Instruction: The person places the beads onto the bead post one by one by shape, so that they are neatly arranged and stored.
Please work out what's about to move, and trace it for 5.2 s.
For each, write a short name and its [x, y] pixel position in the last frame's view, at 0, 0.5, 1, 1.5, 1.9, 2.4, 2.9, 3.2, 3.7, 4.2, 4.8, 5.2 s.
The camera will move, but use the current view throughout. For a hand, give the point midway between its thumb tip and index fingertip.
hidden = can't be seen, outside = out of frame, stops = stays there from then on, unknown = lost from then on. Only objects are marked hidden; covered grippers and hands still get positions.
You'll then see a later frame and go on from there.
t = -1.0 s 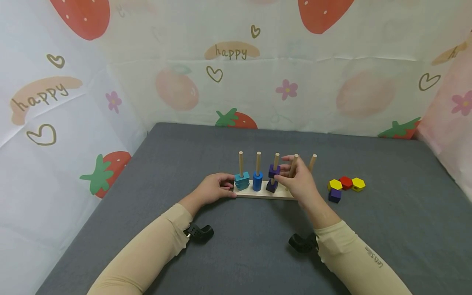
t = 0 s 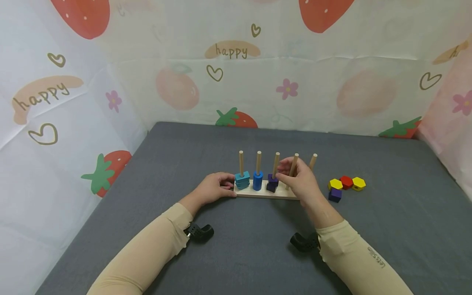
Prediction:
purple cube bead: [336, 195] [336, 195] [336, 195] [336, 195] [336, 195] [336, 195] [335, 195] [332, 197] [331, 199] [331, 199] [336, 182] [336, 161]
right hand: [272, 167] [275, 158] [286, 144] [319, 147] [331, 167] [328, 181] [328, 184] [323, 190] [317, 196] [318, 194] [325, 179] [325, 160]

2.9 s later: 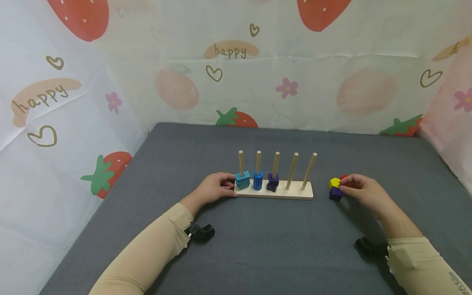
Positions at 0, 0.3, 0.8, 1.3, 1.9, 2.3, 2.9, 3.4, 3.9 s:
purple cube bead: [336, 194] [332, 197] [332, 198] [332, 198] [337, 181] [337, 160] [313, 139] [296, 139] [281, 146]
right hand: [329, 183] [323, 189] [318, 196] [319, 194] [325, 178] [325, 159] [304, 138] [288, 139] [275, 145]

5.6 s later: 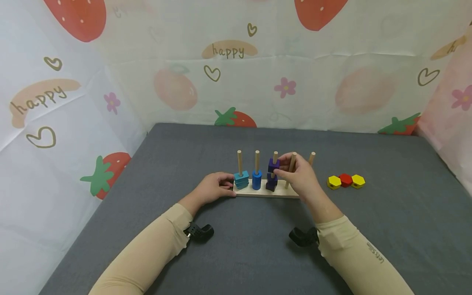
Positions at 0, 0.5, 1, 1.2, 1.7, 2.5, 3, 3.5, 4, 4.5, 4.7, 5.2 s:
right hand: [271, 164] [272, 165] [272, 163] [273, 158] [281, 142] [340, 141] [352, 159] [348, 171] [343, 178] [346, 175] [348, 174] [345, 178]

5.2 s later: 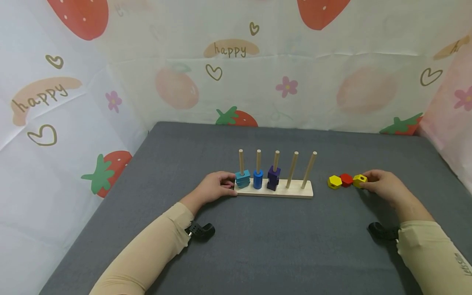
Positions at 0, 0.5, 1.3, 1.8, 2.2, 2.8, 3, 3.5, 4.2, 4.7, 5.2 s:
yellow hexagonal bead: [360, 181] [358, 163] [319, 137] [299, 145] [296, 150] [294, 159] [293, 163] [290, 173] [288, 183] stops
right hand: [346, 178] [345, 160] [311, 138] [292, 146] [288, 152] [288, 160] [288, 163] [287, 173] [285, 181] [287, 179] [309, 171]

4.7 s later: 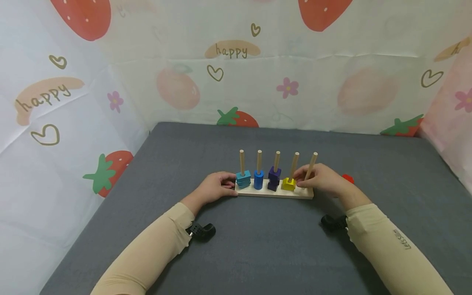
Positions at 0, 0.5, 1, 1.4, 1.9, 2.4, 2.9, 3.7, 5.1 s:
red hexagonal bead: [348, 179] [348, 179] [348, 179] [348, 179] [346, 182] [346, 183] [347, 179] [338, 160] [300, 148]
right hand: [288, 179] [309, 171] [331, 169] [335, 171] [333, 179] [332, 180] [334, 177] [328, 157] [292, 147]

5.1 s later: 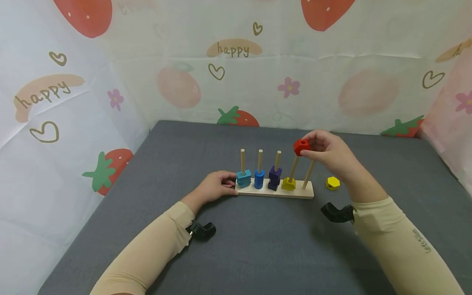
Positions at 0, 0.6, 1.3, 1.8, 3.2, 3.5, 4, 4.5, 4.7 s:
red hexagonal bead: [302, 147] [298, 155] [296, 165] [292, 176] stops
right hand: [293, 147] [289, 155] [289, 167] [286, 177] [323, 176] [323, 180] [319, 181] [319, 179] [322, 177]

